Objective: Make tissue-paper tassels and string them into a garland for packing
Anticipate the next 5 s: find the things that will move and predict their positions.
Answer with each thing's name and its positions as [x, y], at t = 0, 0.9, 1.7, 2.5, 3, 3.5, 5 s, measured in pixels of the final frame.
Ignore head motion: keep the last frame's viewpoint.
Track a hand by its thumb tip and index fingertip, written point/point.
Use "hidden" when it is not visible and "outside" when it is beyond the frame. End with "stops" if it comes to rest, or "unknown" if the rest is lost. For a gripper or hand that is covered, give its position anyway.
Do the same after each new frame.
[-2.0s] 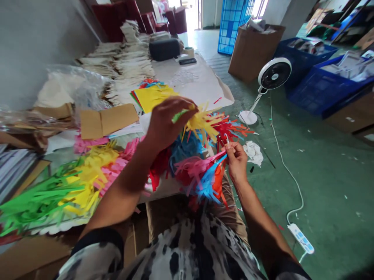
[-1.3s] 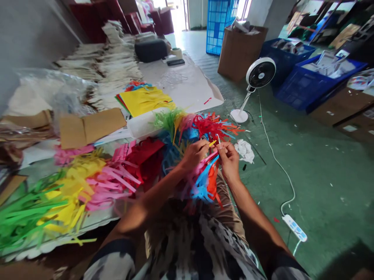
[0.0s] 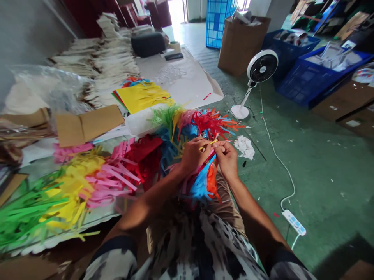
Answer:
yellow paper tassel: [205, 147] [207, 146] [203, 141] [201, 152] [205, 158] [192, 156] [201, 155]
light green paper tassel: [164, 117] [164, 117] [164, 117] [164, 117] [164, 117] [166, 114] [173, 152]
left hand: [209, 145]/[213, 147] [205, 143]/[207, 147] [202, 141]/[203, 137] [213, 138]/[208, 132] [210, 142]/[212, 134] [166, 130]/[174, 131] [209, 135]/[205, 145]

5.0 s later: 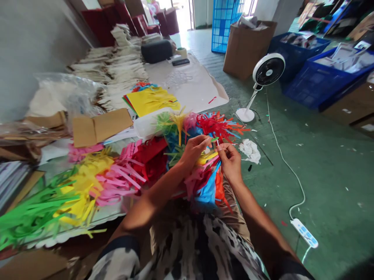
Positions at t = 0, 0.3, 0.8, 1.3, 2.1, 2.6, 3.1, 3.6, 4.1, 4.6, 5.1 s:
yellow paper tassel: [206, 158] [209, 157] [210, 157] [213, 157] [214, 158] [214, 159] [212, 161] [211, 162] stops
left hand: [214, 138]/[210, 148] [215, 141]/[212, 145] [214, 145]/[215, 152] [212, 146]/[214, 151] [216, 148]/[219, 150] [215, 149]/[218, 150] [213, 148]/[218, 148] [214, 149]/[218, 149] [213, 148]/[215, 149] [211, 148]/[213, 149] [213, 150]/[214, 152]

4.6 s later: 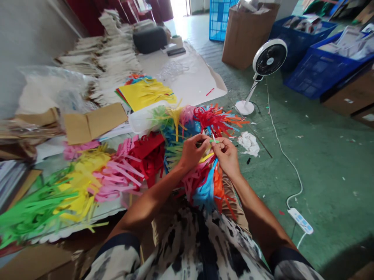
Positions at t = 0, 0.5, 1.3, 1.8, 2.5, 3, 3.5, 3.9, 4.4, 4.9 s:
yellow paper tassel: [206, 158] [206, 157] [205, 158] [205, 159] [207, 157] [203, 160] [197, 158] [197, 158] [196, 158] [195, 161]
light green paper tassel: [178, 153] [177, 154] [177, 153] [176, 152] [176, 152] [190, 159] [184, 165] [182, 164] [178, 161] [178, 160]
orange paper tassel: [233, 121] [233, 121] [233, 121] [233, 121] [233, 121] [233, 121] [233, 121] [233, 121] [219, 109] [183, 117]
left hand: [208, 141]/[211, 143] [211, 144]/[212, 146] [205, 136]/[206, 138] [205, 136]/[206, 135] [207, 148]/[210, 148] [202, 145]/[196, 154] [215, 130]/[214, 132] [223, 132]/[218, 135] [203, 85]/[204, 84] [183, 91]/[180, 89]
right hand: [212, 142]/[212, 143] [214, 141]/[215, 144] [214, 142]/[213, 143] [214, 142]/[212, 148] [213, 141]/[213, 147] [214, 142]/[211, 148] [207, 148]/[205, 153] [208, 149]/[205, 152] [207, 148]/[206, 153] [207, 146]/[207, 154]

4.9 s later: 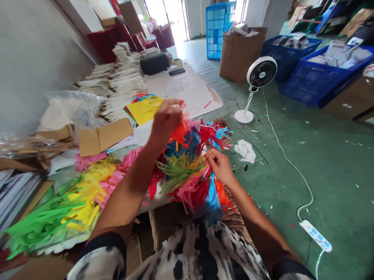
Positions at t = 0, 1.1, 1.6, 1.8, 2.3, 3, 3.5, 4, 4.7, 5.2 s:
light green paper tassel: [178, 169] [172, 167] [169, 168] [169, 168] [169, 169] [169, 169] [167, 170] [178, 187] [173, 183] [169, 179]
orange paper tassel: [181, 129] [201, 161] [200, 162] [200, 162] [201, 161] [203, 161] [200, 166] [194, 163] [197, 165] [199, 165]
left hand: [180, 107]/[178, 106] [205, 153]/[205, 154] [204, 153]/[204, 153] [204, 154]/[204, 154] [204, 153]/[203, 155] [205, 156]/[206, 156] [208, 159]/[205, 157] [202, 152]/[202, 150] [205, 152]/[204, 151] [203, 153]/[205, 155]
right hand: [205, 155]/[206, 162] [208, 151]/[207, 154] [208, 152]/[208, 153] [208, 152]/[206, 153] [208, 152]/[207, 154] [209, 155]/[208, 156] stops

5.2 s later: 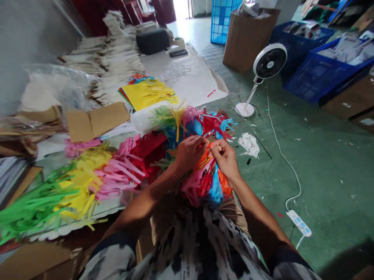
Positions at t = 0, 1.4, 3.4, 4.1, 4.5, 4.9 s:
light green paper tassel: [171, 170] [175, 180] [182, 177] [176, 176] [175, 181] [177, 182]
orange paper tassel: [203, 157] [204, 156] [199, 158] [191, 154] [195, 159] [198, 162]
light blue paper tassel: [226, 124] [226, 124] [226, 124] [207, 111] [208, 145] [209, 150]
left hand: [207, 144]/[208, 147] [209, 140]/[209, 138] unknown
right hand: [211, 145]/[211, 149] [212, 145]/[211, 147] [211, 149]/[211, 146] [213, 147]/[212, 149] [216, 145]/[218, 143] [215, 145]/[216, 143]

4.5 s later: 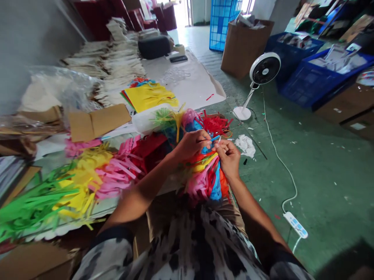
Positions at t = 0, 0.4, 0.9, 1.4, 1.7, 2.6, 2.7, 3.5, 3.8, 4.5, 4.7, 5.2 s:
light green paper tassel: [175, 180] [177, 181] [178, 182] [178, 180] [178, 180] [178, 180] [178, 180] [181, 186] [183, 182] [178, 179] [178, 180] [180, 182]
light blue paper tassel: [207, 146] [208, 151] [208, 150] [209, 147] [207, 148] [204, 150] [204, 152] [206, 152] [196, 153] [195, 150] [194, 152] [203, 155]
red paper tassel: [214, 125] [214, 125] [214, 125] [214, 125] [214, 125] [214, 125] [214, 125] [214, 125] [214, 125] [215, 123] [206, 130] [211, 145]
left hand: [211, 143]/[209, 143] [212, 146]/[211, 146] [209, 145]/[212, 144] [211, 143]/[208, 144] [211, 142]/[207, 142] [209, 143]/[206, 145] [210, 143]/[209, 141] [209, 154]/[208, 151] [192, 146]/[180, 157] [210, 123]/[208, 124] [206, 119]/[206, 120] [211, 144]/[210, 145]
right hand: [215, 146]/[216, 144] [214, 146]/[215, 144] [212, 146]/[214, 145] [212, 145]/[212, 145] [211, 146]/[214, 145] [208, 148]/[211, 144] [208, 148]/[210, 146] [216, 145]/[214, 148] [216, 146]/[213, 151] [215, 143]/[213, 151] [215, 144]/[213, 150] [214, 144]/[215, 145]

